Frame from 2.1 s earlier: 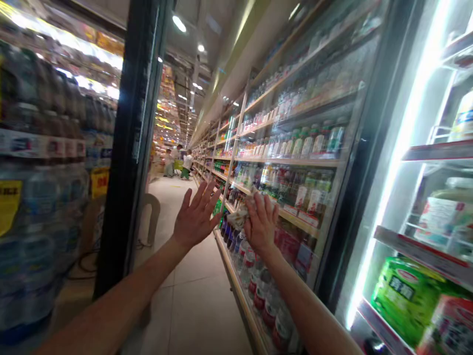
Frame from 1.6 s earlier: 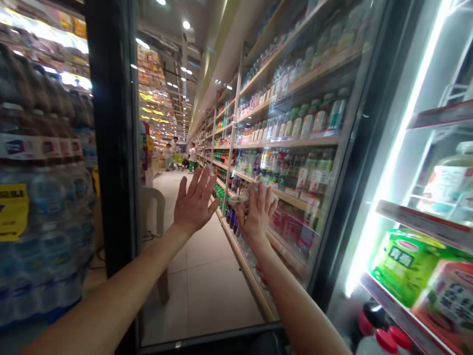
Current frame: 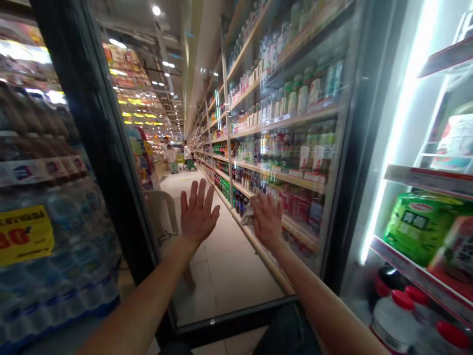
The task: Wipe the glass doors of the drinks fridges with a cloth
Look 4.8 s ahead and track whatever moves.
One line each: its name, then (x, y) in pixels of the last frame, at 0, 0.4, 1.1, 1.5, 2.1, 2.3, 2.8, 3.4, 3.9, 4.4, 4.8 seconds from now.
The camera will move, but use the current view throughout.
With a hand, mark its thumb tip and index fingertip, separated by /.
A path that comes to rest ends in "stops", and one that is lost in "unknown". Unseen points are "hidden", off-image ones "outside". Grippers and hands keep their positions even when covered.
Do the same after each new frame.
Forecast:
crumpled beige cloth: (253, 209) (245, 213) (282, 211) (264, 219) (301, 216) (273, 219) (286, 219) (257, 229) (244, 229) (233, 217) (244, 200)
glass fridge door: (231, 123) (218, 134) (235, 129) (241, 130) (239, 130) (240, 130) (239, 132) (237, 134) (238, 137) (237, 132) (237, 132)
left hand: (218, 206)/(214, 185) (220, 206)/(216, 186) (216, 220)/(214, 201) stops
right hand: (258, 217)/(252, 201) (246, 219)/(241, 203) (275, 220)/(276, 204) (265, 226)/(261, 211) (293, 224)/(300, 209) (272, 228)/(276, 211) (283, 230)/(289, 213) (260, 236)/(259, 219) (250, 234)/(244, 217) (241, 220)/(232, 205) (250, 203)/(245, 187)

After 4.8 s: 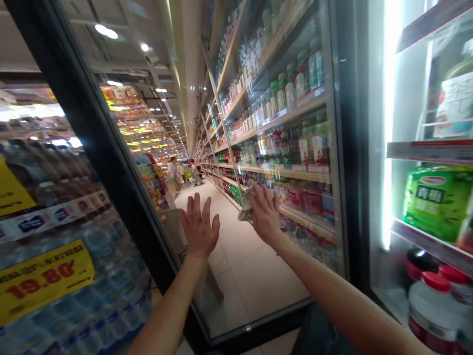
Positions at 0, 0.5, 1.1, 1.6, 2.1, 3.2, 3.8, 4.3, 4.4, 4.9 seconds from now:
crumpled beige cloth: (250, 205) (264, 191) (264, 182) (253, 168) (239, 164) (226, 163) (217, 171) (227, 159) (253, 138) (225, 158)
glass fridge door: (231, 143) (232, 142) (227, 140) (223, 141) (222, 133) (220, 128) (223, 130) (223, 121) stops
left hand: (215, 218)/(209, 201) (216, 213)/(210, 196) (214, 213)/(208, 196) (203, 198)/(194, 180) (194, 189)/(184, 171) (194, 189)/(183, 172) (194, 189)/(185, 172) (180, 172)/(171, 154) (176, 165)/(165, 146) (177, 165)/(166, 148)
right hand: (256, 207)/(248, 192) (271, 193)/(263, 180) (270, 187)/(259, 175) (259, 172)/(249, 158) (246, 169)/(233, 158) (235, 166)/(218, 155) (229, 178)/(210, 173) (238, 162)/(219, 157) (257, 140)/(243, 127) (231, 162)/(214, 150)

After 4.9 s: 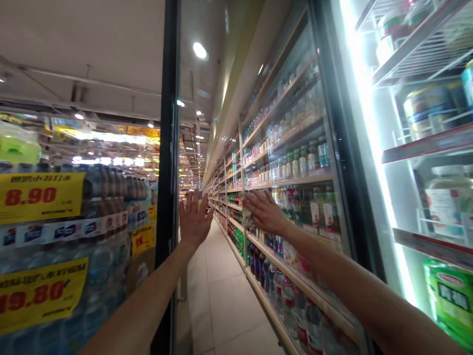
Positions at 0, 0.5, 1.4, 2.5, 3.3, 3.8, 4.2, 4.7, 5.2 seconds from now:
crumpled beige cloth: (250, 210) (255, 203) (259, 206) (244, 231) (232, 202) (212, 206) (259, 172) (324, 173) (311, 164)
glass fridge door: (253, 182) (253, 183) (252, 186) (255, 189) (253, 194) (254, 189) (248, 184) stops
left hand: (211, 208)/(207, 193) (213, 209)/(208, 193) (214, 210)/(209, 192) (213, 212)/(208, 195) (209, 223)/(207, 205) (195, 234)/(195, 213) (207, 222)/(207, 205) (220, 201)/(219, 186) (233, 194)/(233, 181)
right hand: (253, 214)/(243, 202) (257, 214)/(248, 199) (264, 212)/(254, 200) (249, 243)/(236, 234) (233, 213)/(225, 198) (213, 221)/(203, 208) (256, 176)/(254, 164) (323, 166)/(328, 158) (307, 162)/(310, 149)

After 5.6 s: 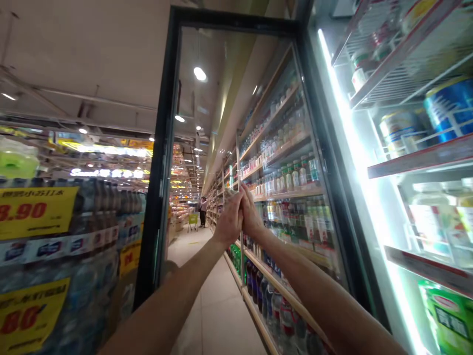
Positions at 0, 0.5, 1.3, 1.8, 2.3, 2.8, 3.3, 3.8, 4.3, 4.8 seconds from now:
crumpled beige cloth: (242, 197) (191, 179) (245, 209) (242, 211) (225, 212) (215, 213) (203, 228) (207, 248) (222, 264) (245, 250)
glass fridge door: (242, 202) (248, 195) (252, 194) (251, 193) (251, 196) stops
left hand: (239, 210)/(243, 192) (203, 185)/(199, 176) (243, 218)/(253, 207) (244, 224)/(253, 211) (229, 223)/(234, 211) (222, 225)/(226, 211) (213, 241)/(216, 226) (209, 264)/(217, 250) (220, 282)/(232, 269) (239, 267)/(252, 257)
right hand: (233, 211)/(236, 187) (278, 206)/(282, 190) (281, 208)/(282, 192) (281, 208)/(282, 192) (282, 209)/(282, 194) (282, 211)/(284, 197) (282, 214)/(283, 200) (282, 216)/(283, 202) (283, 217)/(284, 201) (282, 221)/(284, 205)

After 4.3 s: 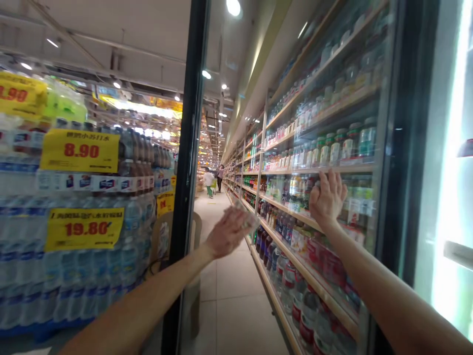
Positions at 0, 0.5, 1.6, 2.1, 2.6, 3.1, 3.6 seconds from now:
crumpled beige cloth: (244, 220) (267, 212) (305, 209) (300, 187) (371, 195) (319, 196) (299, 170)
glass fridge door: (282, 163) (283, 163) (273, 168) (270, 170) (271, 168) (273, 165) (276, 164)
left hand: (240, 233)/(253, 226) (260, 225)/(274, 220) (298, 217)/(310, 213) (296, 200)/(304, 184) (269, 192)/(273, 174) (266, 193)/(270, 177) (255, 190)/(260, 180)
right hand: (315, 188)/(320, 172) (313, 191)/(318, 176) (315, 208)/(322, 189) (301, 200)/(308, 178) (359, 199)/(361, 186) (313, 208)/(310, 195) (303, 181)/(300, 169)

